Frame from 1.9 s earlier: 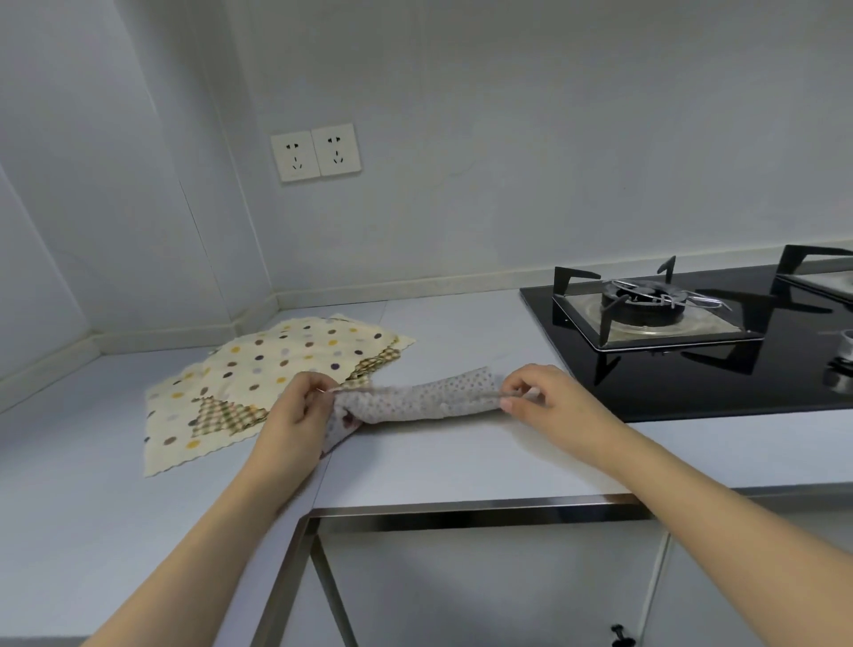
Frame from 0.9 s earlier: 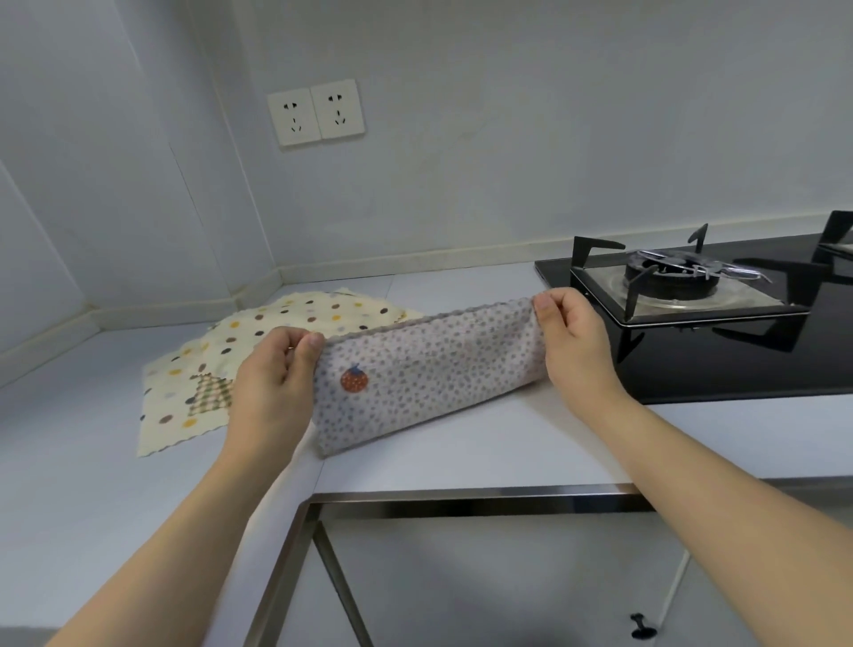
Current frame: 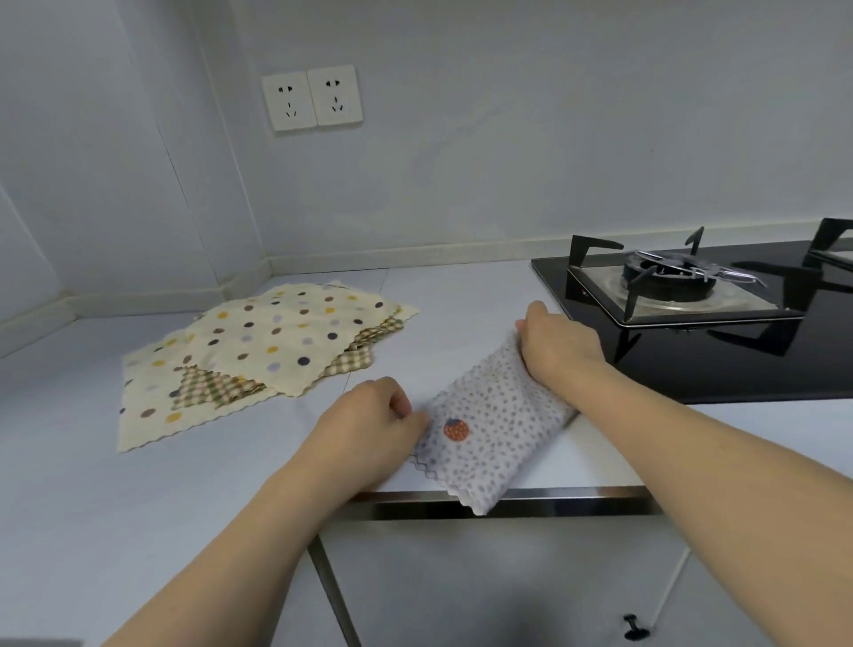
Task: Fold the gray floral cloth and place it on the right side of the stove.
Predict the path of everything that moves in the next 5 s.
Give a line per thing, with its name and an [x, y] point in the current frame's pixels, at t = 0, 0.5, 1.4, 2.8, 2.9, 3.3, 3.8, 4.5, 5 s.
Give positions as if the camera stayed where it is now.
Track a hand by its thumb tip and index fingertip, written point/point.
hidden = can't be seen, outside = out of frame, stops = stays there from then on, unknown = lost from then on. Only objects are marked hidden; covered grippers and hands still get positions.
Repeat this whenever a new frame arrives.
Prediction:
gray floral cloth with strawberry: [493, 418] [494, 418] [485, 414] [463, 393] [464, 390] [452, 387] [461, 386] [470, 427] [467, 388]
left hand: [425, 403]/[409, 412] [420, 398]/[411, 411] [382, 392]/[393, 396] [426, 422]/[421, 407] [429, 426]/[421, 406] [398, 421]/[392, 408] [404, 415]/[417, 375] [423, 526]/[433, 465] [424, 347]/[403, 380]
right hand: [524, 313]/[536, 326] [534, 323]/[537, 327] [537, 325]/[534, 323] [470, 363]/[483, 329] [468, 358]/[478, 327] [459, 409]/[471, 360] [463, 437]/[471, 368] [530, 488]/[513, 493] [502, 341]/[532, 368]

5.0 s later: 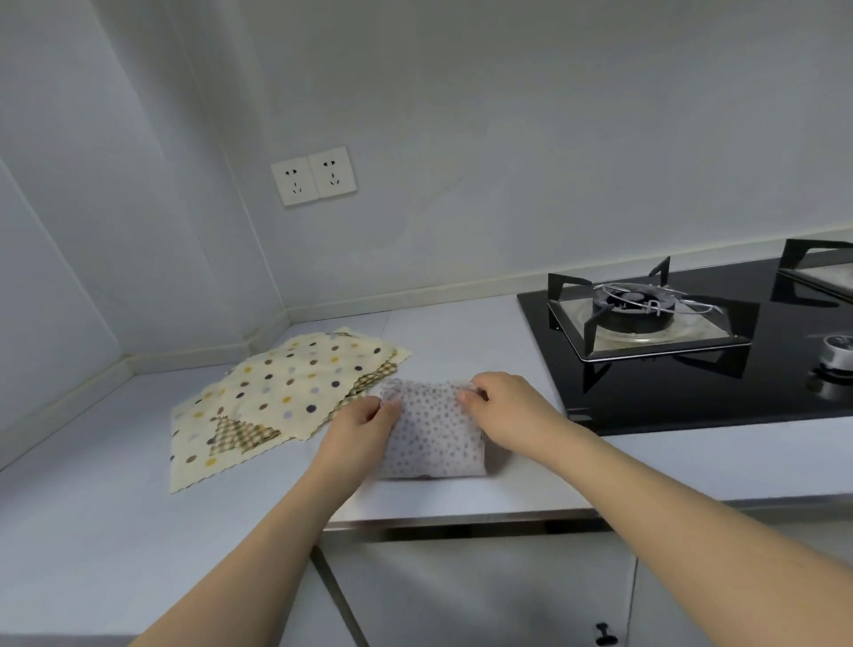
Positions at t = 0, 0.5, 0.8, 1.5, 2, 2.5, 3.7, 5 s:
gray floral cloth with strawberry: [432, 430] [439, 429] [439, 432] [431, 418] [436, 423] [435, 425] [466, 257] outside
left hand: [397, 398]/[380, 426] [397, 395]/[390, 419] [400, 401]/[390, 400] [397, 366]/[395, 369] [422, 420]/[429, 414] [434, 458]/[426, 413] [416, 230]/[427, 250] outside
right hand: [460, 389]/[483, 410] [453, 384]/[467, 391] [452, 390]/[461, 390] [449, 373]/[448, 360] [442, 431]/[444, 402] [455, 448]/[448, 402] [488, 221]/[483, 233] outside

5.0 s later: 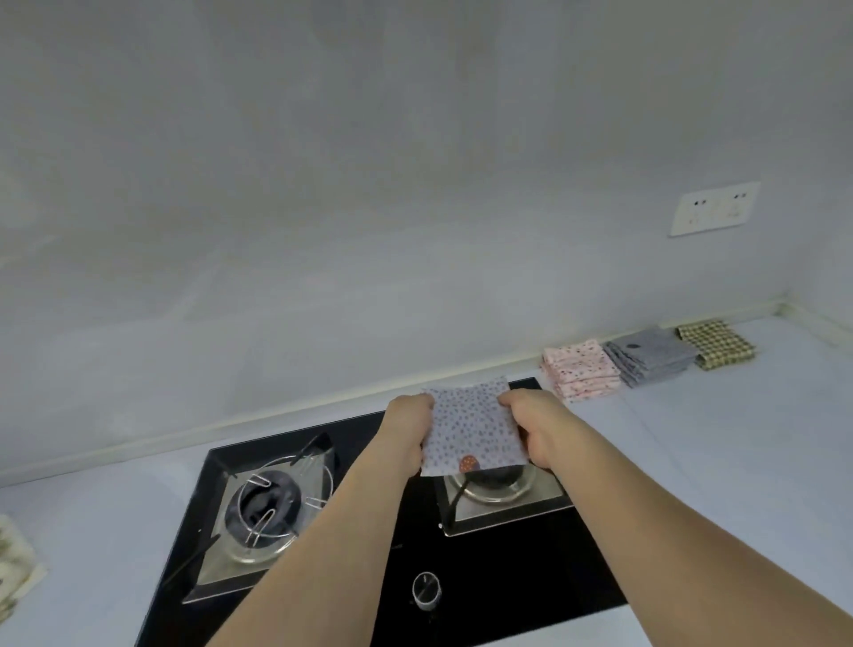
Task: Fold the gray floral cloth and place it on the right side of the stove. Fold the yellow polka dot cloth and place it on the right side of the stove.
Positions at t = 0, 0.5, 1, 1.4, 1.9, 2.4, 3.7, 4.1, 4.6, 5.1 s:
gray floral cloth with strawberry: [469, 427] [628, 371] [667, 332] [659, 340] [659, 340] [659, 340] hidden hidden hidden hidden
pale yellow polka dot cloth: [9, 560] [9, 560] [9, 560] [9, 560] [9, 560] [9, 560] [9, 560] [9, 560] outside outside
left hand: [429, 401]/[442, 411] [589, 363]/[598, 361] [640, 319]/[643, 319] [637, 314]/[630, 318] [637, 306]/[620, 295] [473, 377]/[459, 357] outside outside outside outside
right hand: [502, 399]/[491, 411] [657, 350]/[652, 358] [690, 305]/[682, 317] [698, 314]/[700, 323] [691, 316]/[683, 298] [544, 371]/[536, 343] outside/[8, 544] outside outside outside

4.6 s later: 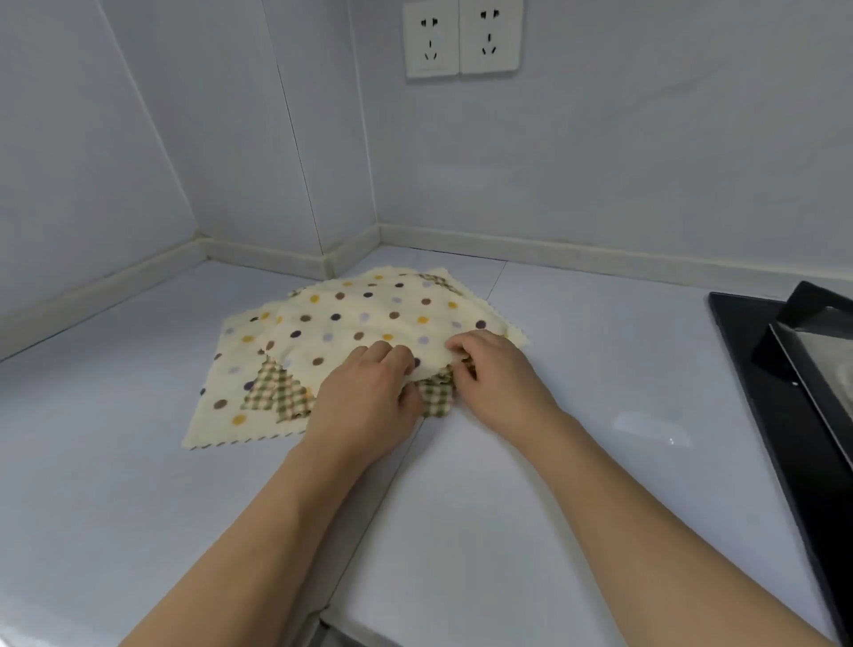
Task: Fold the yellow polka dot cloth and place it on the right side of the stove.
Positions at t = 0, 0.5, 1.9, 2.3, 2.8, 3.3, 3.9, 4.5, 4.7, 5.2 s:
pale yellow polka dot cloth: [373, 321] [417, 288] [502, 372] [507, 428] [518, 444] [514, 458] [517, 456] [524, 471] [528, 472] [541, 450]
left hand: [410, 383]/[408, 374] [390, 311]/[395, 322] [264, 204]/[341, 227] [422, 318]/[441, 308] [412, 531]/[432, 537] [406, 635]/[429, 603] [392, 539]/[408, 561] [397, 633]/[411, 592] [405, 586]/[398, 598] [376, 568]/[343, 605]
right hand: [458, 357]/[447, 342] [462, 338]/[451, 328] outside [727, 336]/[679, 324] [698, 616]/[670, 606] outside/[656, 609] [657, 619]/[664, 608] [694, 605]/[698, 597] [705, 600]/[703, 607] [811, 572]/[781, 596]

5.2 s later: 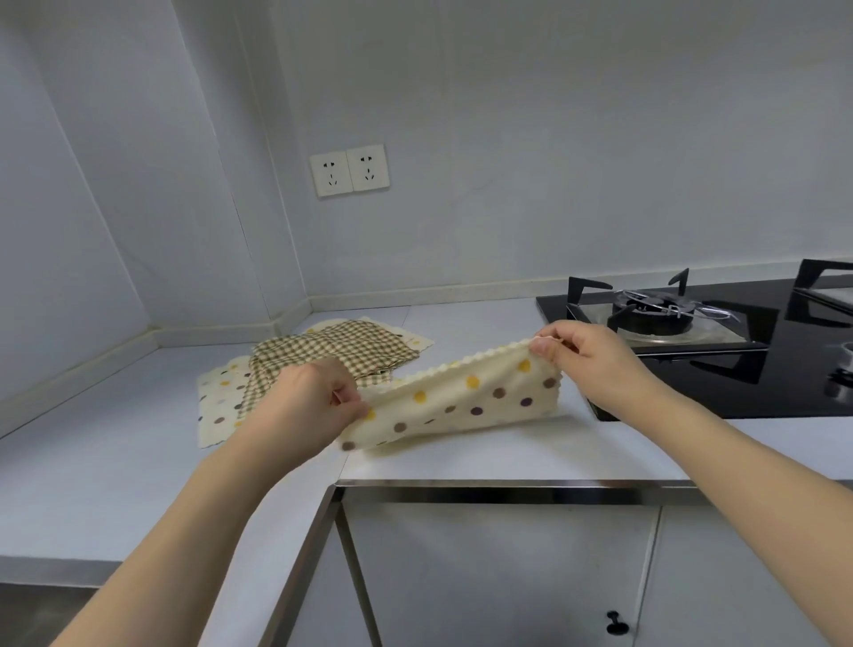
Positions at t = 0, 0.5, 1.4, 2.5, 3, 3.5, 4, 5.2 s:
pale yellow polka dot cloth: [453, 395] [474, 383] [428, 423] [424, 421] [426, 425] [439, 416] [454, 413] [429, 385]
left hand: [366, 405]/[355, 413] [399, 399]/[385, 395] [373, 419]/[368, 431] [356, 436]/[360, 427] [369, 499]/[391, 448] [408, 388]/[411, 395] [426, 377]/[408, 379] [396, 343]/[404, 348]
right hand: [533, 339]/[527, 351] [553, 273]/[547, 303] [421, 402]/[441, 376] [434, 427]/[463, 378] [445, 474]/[451, 481] [482, 382]/[487, 403] [490, 377]/[490, 376] [464, 373]/[475, 377]

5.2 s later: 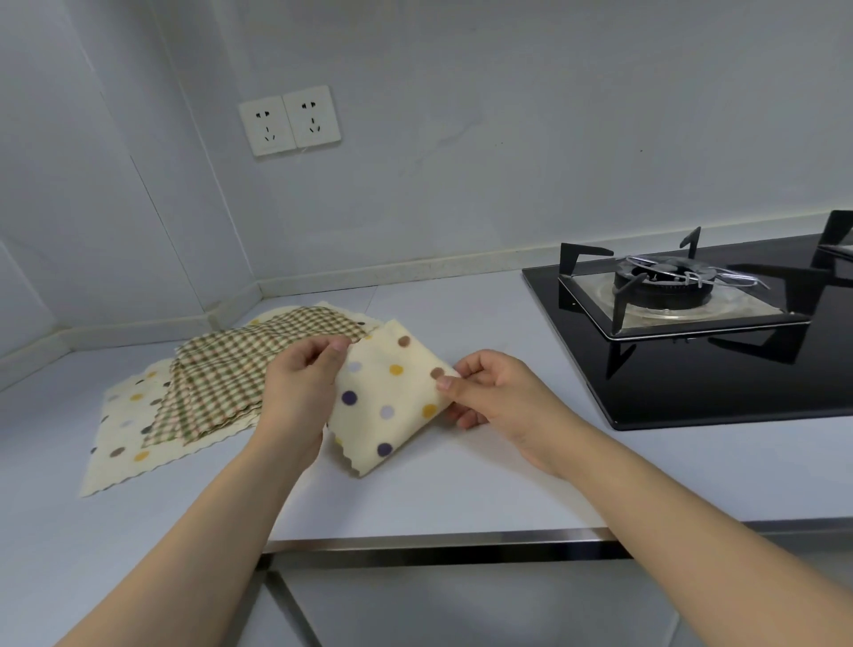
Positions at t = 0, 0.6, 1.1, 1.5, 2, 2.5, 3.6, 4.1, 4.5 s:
pale yellow polka dot cloth: [389, 396] [406, 423] [392, 434] [400, 433] [403, 418] [488, 187] outside outside outside
left hand: [344, 342]/[354, 347] [371, 384]/[365, 395] [364, 398]/[379, 397] [397, 444]/[377, 421] [345, 410]/[338, 404] [422, 162]/[443, 187] outside outside outside
right hand: [434, 379]/[449, 382] [458, 396]/[473, 397] [405, 404]/[403, 381] [413, 410]/[408, 378] [415, 385]/[415, 376] [518, 138]/[510, 153] outside outside outside

